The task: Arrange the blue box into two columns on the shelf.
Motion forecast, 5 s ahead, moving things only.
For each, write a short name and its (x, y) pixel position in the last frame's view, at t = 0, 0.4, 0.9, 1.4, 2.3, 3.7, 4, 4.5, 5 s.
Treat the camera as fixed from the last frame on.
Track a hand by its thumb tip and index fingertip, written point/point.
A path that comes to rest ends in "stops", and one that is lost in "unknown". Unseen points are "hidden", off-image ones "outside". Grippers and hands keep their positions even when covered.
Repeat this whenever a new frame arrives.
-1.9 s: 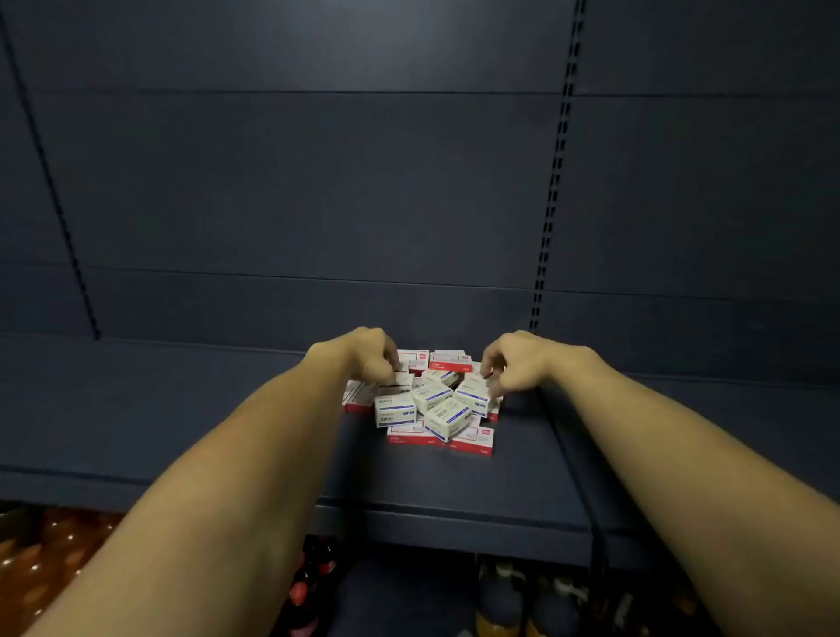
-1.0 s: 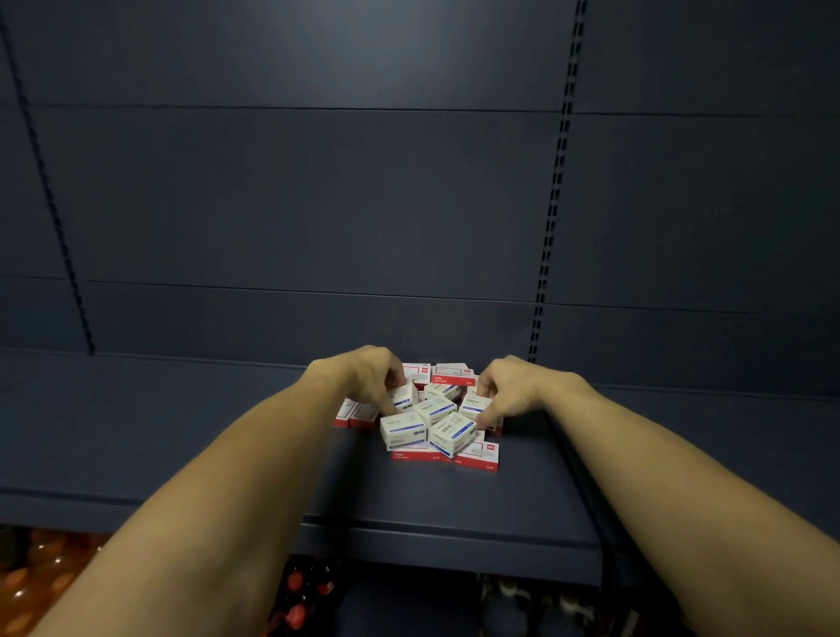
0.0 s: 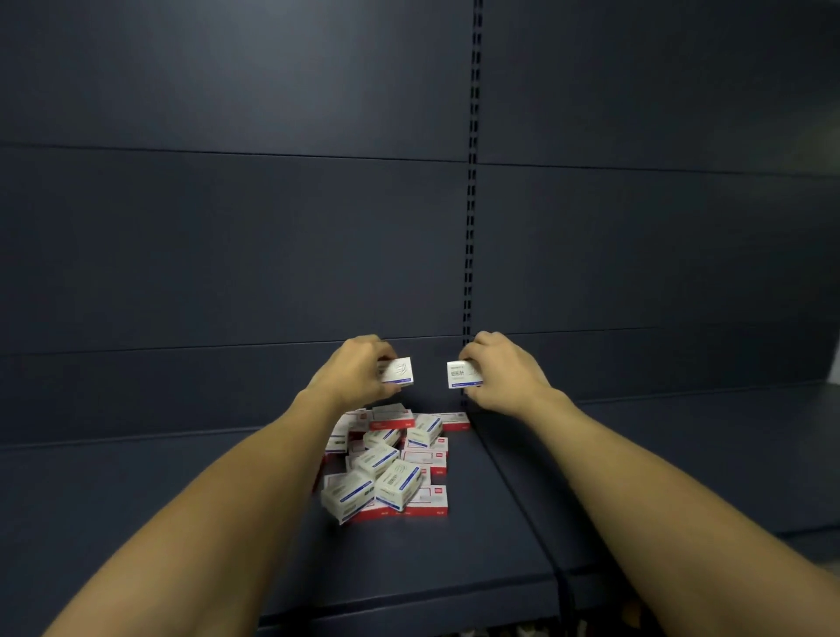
white and blue box: (396, 372) (465, 378) (579, 377) (697, 377) (761, 358) (749, 389) stops
white and blue box: (463, 374) (539, 393) (686, 390) (825, 401) outside (761, 390) (762, 388) (769, 386) (769, 385)
left hand: (397, 387)/(395, 360) (460, 392)/(461, 370) (583, 390)/(579, 371) (714, 388)/(702, 369) (783, 365)/(770, 349) (782, 388)/(759, 370) (783, 388)/(761, 370) (781, 379)/(762, 362) (731, 384)/(703, 373)
right hand: (469, 385)/(462, 361) (544, 403)/(540, 383) (707, 402)/(697, 383) outside outside (800, 389)/(788, 366) (799, 386)/(793, 366) (813, 373)/(800, 349) (780, 375)/(756, 351)

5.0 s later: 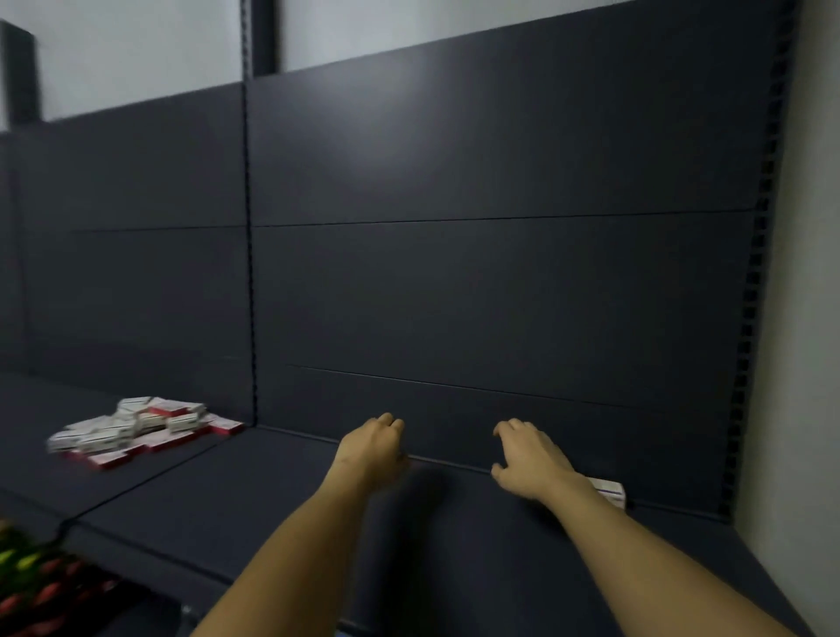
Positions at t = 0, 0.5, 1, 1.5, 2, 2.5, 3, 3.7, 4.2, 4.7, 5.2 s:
red and white box: hidden hidden hidden (159, 404) (159, 404) (168, 406) (157, 386) (200, 387) (240, 416) (304, 454) (397, 450)
red and white box: (168, 408) (168, 408) (168, 408) (168, 408) (168, 408) (166, 408) (179, 389) (235, 405) (282, 442) (350, 493) (451, 486)
left hand: (407, 450)/(398, 432) (228, 427)/(221, 422) (107, 422)/(112, 413) (103, 399)/(95, 397) (130, 397)/(132, 385) (155, 415)/(171, 400) (152, 397)/(160, 384) (190, 394)/(207, 381) (231, 423)/(246, 411) (294, 464)/(311, 443) (389, 461)/(398, 442)
right hand: (490, 459)/(494, 426) (313, 434)/(329, 410) (196, 423)/(212, 407) (168, 400)/(179, 387) (159, 401)/(170, 399) (155, 409)/(168, 406) (165, 397)/(179, 385) (222, 410)/(235, 400) (268, 447)/(284, 436) (333, 503)/(352, 486) (438, 493)/(456, 478)

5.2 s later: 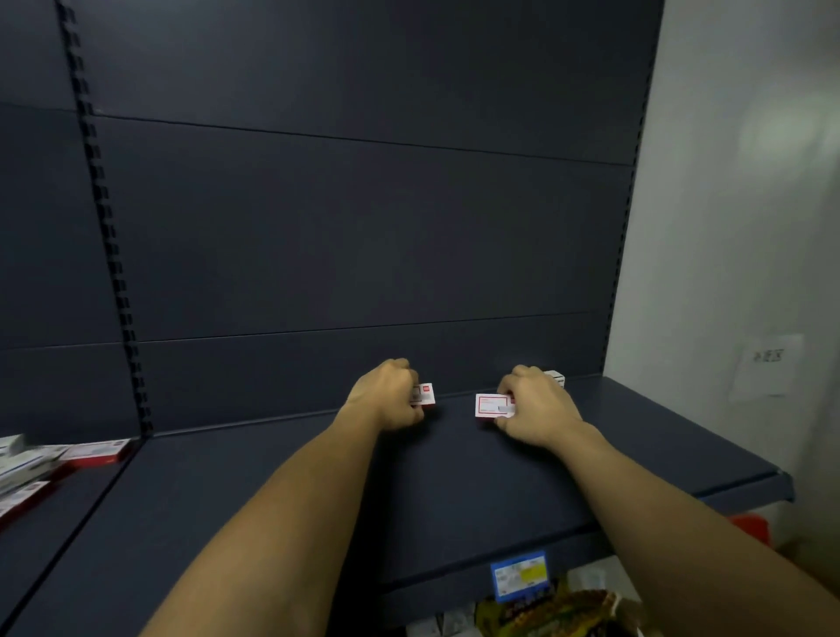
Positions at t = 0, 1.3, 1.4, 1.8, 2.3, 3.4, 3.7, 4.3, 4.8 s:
red and white box: (495, 406) (447, 402) (448, 401) (452, 400) stops
left hand: (421, 406)/(415, 387) (422, 409)/(414, 390) (422, 409)/(411, 387) (419, 404)/(394, 390) (419, 400)/(397, 402) (168, 495)/(157, 472) (0, 573)/(6, 542) outside outside
right hand: (495, 414)/(500, 398) (458, 406)/(451, 389) (458, 405)/(451, 389) (460, 400)/(471, 378) (458, 397)/(467, 378) (327, 457)/(331, 437) (223, 492)/(233, 465) (103, 508)/(116, 481) (23, 450)/(30, 431)

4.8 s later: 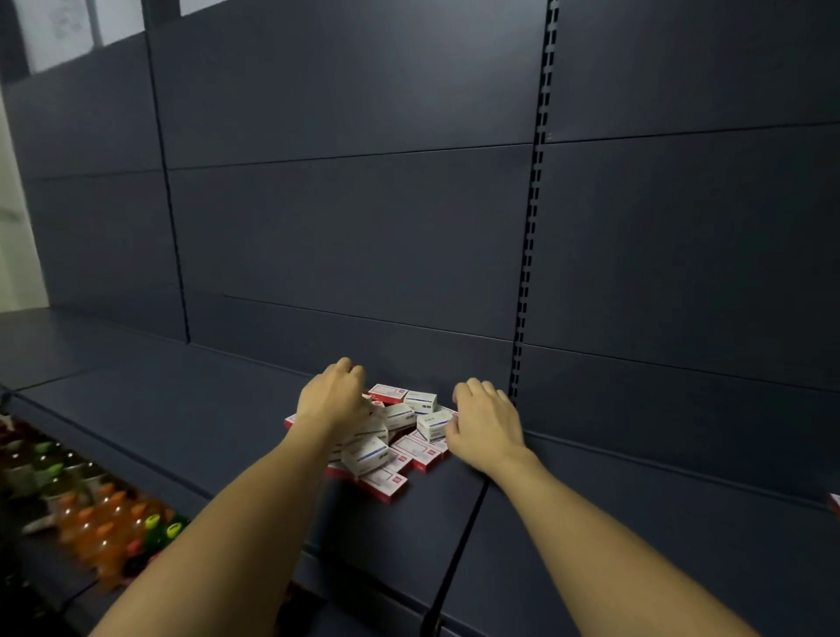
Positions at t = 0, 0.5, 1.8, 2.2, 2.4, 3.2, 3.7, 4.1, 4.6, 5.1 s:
white and blue box: (355, 403) (358, 401) (424, 377) (498, 428) (561, 468) outside outside outside outside outside
white and blue box: (420, 402) (420, 402) (480, 408) (578, 469) (666, 520) outside outside outside outside outside
left hand: (370, 393)/(360, 381) (348, 410)/(365, 394) (425, 390)/(432, 365) (498, 440)/(500, 412) (558, 480)/(560, 447) outside outside outside outside outside
right hand: (453, 414)/(455, 399) (430, 399)/(441, 375) (468, 419)/(481, 399) (569, 479)/(584, 455) (657, 534)/(675, 503) outside outside outside outside outside

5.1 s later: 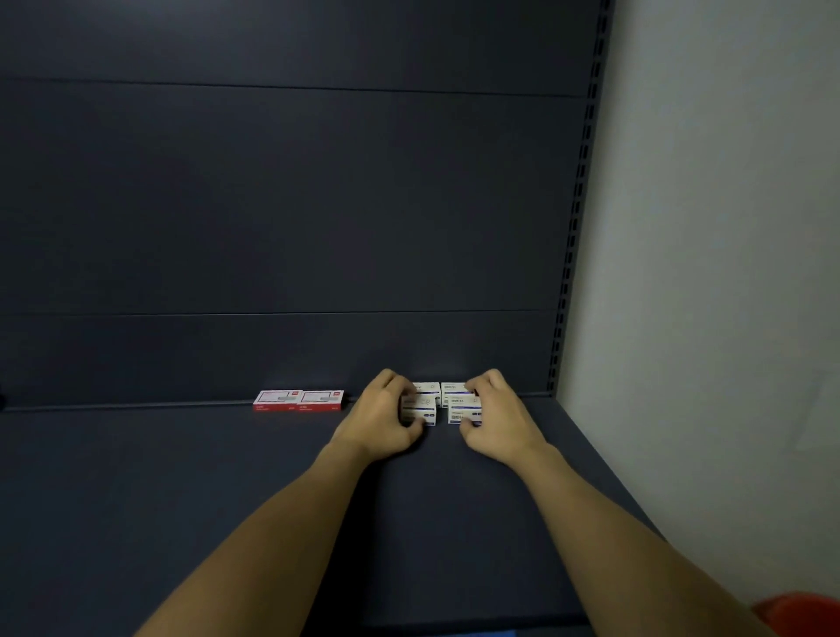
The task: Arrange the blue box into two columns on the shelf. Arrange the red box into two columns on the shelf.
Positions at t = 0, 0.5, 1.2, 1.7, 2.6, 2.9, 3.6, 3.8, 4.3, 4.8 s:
left hand: (422, 418)/(414, 392) (433, 412)/(422, 383) (432, 411)/(419, 379) (423, 415)/(412, 382) (7, 475)/(18, 448) outside outside outside outside outside
right hand: (461, 419)/(466, 387) (462, 415)/(469, 386) (462, 412)/(470, 383) (464, 408)/(477, 381) (146, 457)/(167, 431) outside/(34, 452) outside outside outside outside

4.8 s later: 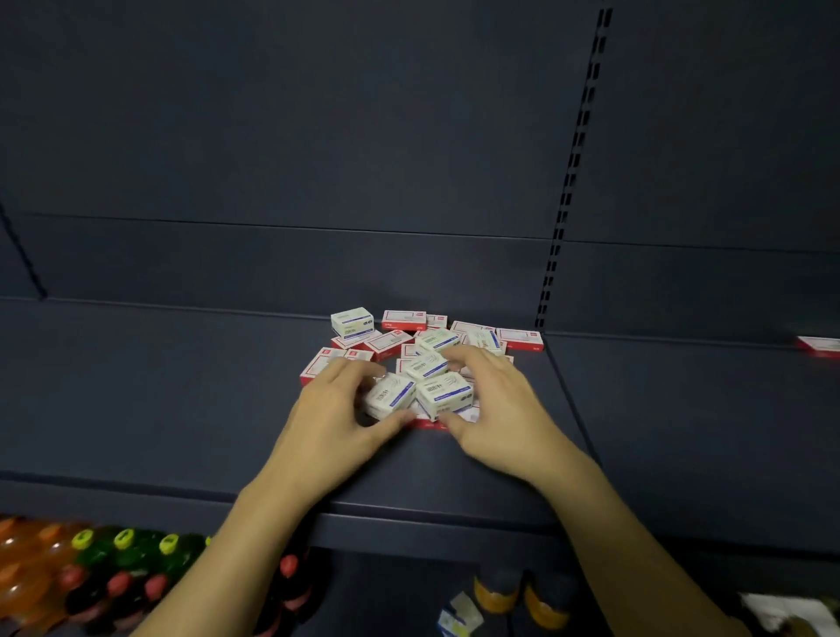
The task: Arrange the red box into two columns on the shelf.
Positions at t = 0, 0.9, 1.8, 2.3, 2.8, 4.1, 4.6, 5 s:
white and blue box: (390, 395) (434, 390) (767, 426) outside outside outside outside outside
white and blue box: (444, 394) (513, 406) outside outside outside outside outside outside
left hand: (415, 418)/(391, 380) (432, 412)/(442, 366) (773, 453)/(777, 416) outside outside outside outside outside
right hand: (440, 412)/(439, 348) (488, 426)/(497, 384) outside outside outside outside outside outside

